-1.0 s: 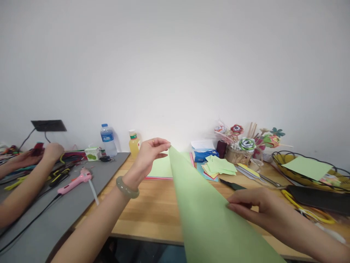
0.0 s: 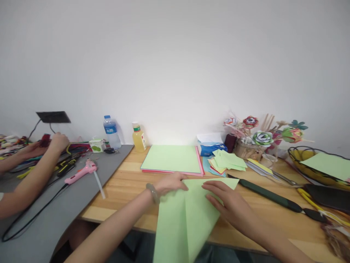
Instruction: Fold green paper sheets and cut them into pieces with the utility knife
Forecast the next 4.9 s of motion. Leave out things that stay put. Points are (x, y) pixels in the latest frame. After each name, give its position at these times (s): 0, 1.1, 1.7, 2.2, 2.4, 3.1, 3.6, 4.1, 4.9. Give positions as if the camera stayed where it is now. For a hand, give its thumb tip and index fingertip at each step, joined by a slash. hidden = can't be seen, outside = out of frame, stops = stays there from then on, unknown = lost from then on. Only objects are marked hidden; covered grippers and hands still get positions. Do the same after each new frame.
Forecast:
green paper sheet: (189, 216) (190, 195) (189, 194) (191, 191) (190, 191) (190, 196) (181, 207) (183, 199) (181, 203)
left hand: (190, 190)/(193, 190) (173, 190)/(184, 185) (174, 190)/(184, 186) (175, 185)/(184, 183) (174, 184)/(184, 183) (174, 182)/(185, 182) (172, 181)/(182, 178) (182, 192)/(183, 180) (180, 187)/(183, 179)
right hand: (207, 195)/(200, 188) (201, 209)/(191, 190) (202, 203)/(192, 194) (203, 199)/(192, 190) (205, 201)/(193, 188) (222, 209)/(215, 177) (197, 218)/(184, 188) (196, 254)/(182, 206) (194, 250)/(185, 202)

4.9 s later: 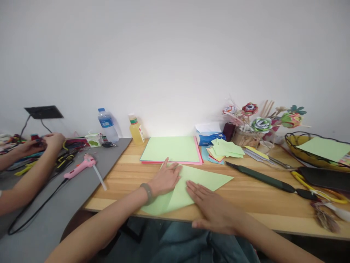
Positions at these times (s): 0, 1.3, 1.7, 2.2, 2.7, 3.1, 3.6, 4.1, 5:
green paper sheet: (182, 190) (176, 192) (187, 189) (188, 189) (187, 199) (182, 200) (175, 180) (200, 179) (194, 190)
left hand: (181, 176)/(183, 168) (226, 218)/(214, 190) (224, 234)/(212, 201) (163, 231)/(174, 216) (149, 229)/(158, 221) (142, 210)/(142, 205) (146, 162)/(142, 148) (153, 170)/(161, 170) (164, 194)/(167, 193)
right hand: (195, 231)/(186, 189) (225, 207)/(222, 182) (241, 221)/(239, 192) (251, 224)/(245, 195) (230, 188)/(227, 179) (187, 178)/(185, 173) (196, 188)/(184, 181) (249, 171)/(236, 168) (222, 198)/(213, 196)

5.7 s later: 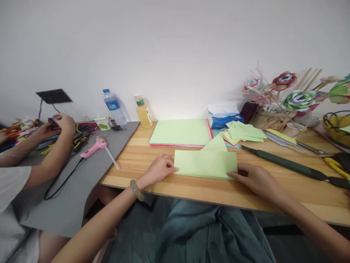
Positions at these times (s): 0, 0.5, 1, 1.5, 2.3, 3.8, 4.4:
left hand: (179, 169)/(171, 173) (178, 170)/(172, 172) (178, 170)/(172, 172) (182, 176)/(195, 175) (189, 179)/(203, 175) (155, 176)/(173, 170) (153, 174)/(167, 170)
right hand: (228, 172)/(239, 179) (228, 173)/(238, 178) (230, 174)/(238, 178) (232, 178)/(219, 164) (224, 183)/(208, 173) (231, 203)/(231, 177) (211, 199)/(207, 175)

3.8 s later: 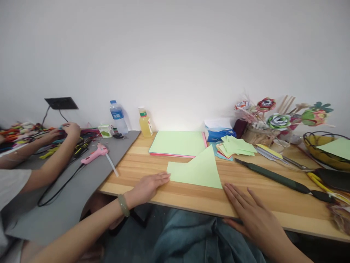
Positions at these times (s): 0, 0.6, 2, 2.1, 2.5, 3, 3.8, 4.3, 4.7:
green paper sheet: (200, 172) (201, 175) (192, 176) (190, 170) (189, 165) (191, 161) stops
dark green utility knife: (273, 177) (273, 177) (264, 172) (263, 173) (270, 181) (241, 221) (239, 220) (237, 220) (235, 218)
left hand: (154, 184)/(171, 179) (152, 182)/(166, 179) (184, 171)/(188, 154) (198, 217)/(207, 189) (212, 219)/(210, 182) (210, 196)/(210, 176) stops
right hand: (225, 213)/(225, 187) (207, 209)/(203, 185) (274, 181)/(272, 172) (272, 181)/(269, 173) (281, 199)/(274, 176) (270, 244)/(246, 220) (261, 246)/(241, 218) (256, 244)/(241, 218) (255, 241)/(241, 217)

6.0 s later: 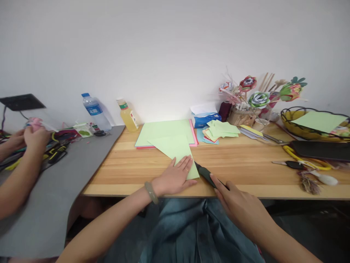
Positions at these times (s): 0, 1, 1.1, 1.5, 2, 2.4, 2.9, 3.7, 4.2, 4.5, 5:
green paper sheet: (176, 150) (180, 171) (180, 172) hidden hidden hidden hidden (178, 172) (179, 172) stops
dark green utility knife: (209, 178) (209, 189) (209, 189) (206, 182) (203, 176) (203, 180) (200, 166) (223, 162) stops
green paper strip: hidden hidden hidden hidden hidden hidden hidden (183, 203) (230, 172) (261, 152) (316, 115)
left hand: (198, 183)/(194, 160) (187, 162)/(188, 149) (187, 163)/(187, 150) unknown
right hand: (220, 191)/(213, 175) (224, 205)/(214, 188) (223, 206)/(213, 188) (218, 197)/(210, 181) (214, 190)/(207, 174) (215, 196)/(206, 179) (207, 177)/(203, 163) (189, 219)/(178, 201) unknown

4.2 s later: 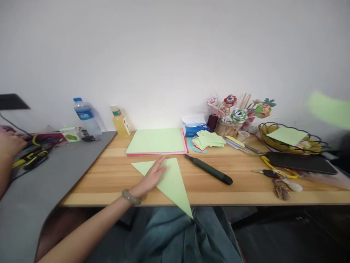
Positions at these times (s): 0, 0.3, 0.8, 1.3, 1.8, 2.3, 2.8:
green paper sheet: (168, 179) (171, 178) (169, 176) (170, 177) (185, 171) (179, 185) (179, 178)
dark green utility knife: (210, 169) (210, 169) (210, 169) (232, 162) (245, 165) stops
green paper strip: (210, 177) (234, 160) (273, 132) stops
left hand: (167, 165)/(168, 156) (167, 168)/(171, 157) (163, 162)/(166, 154) (164, 168)/(166, 160) (167, 149)/(163, 150) (148, 199)/(154, 196) (154, 184)/(157, 182)

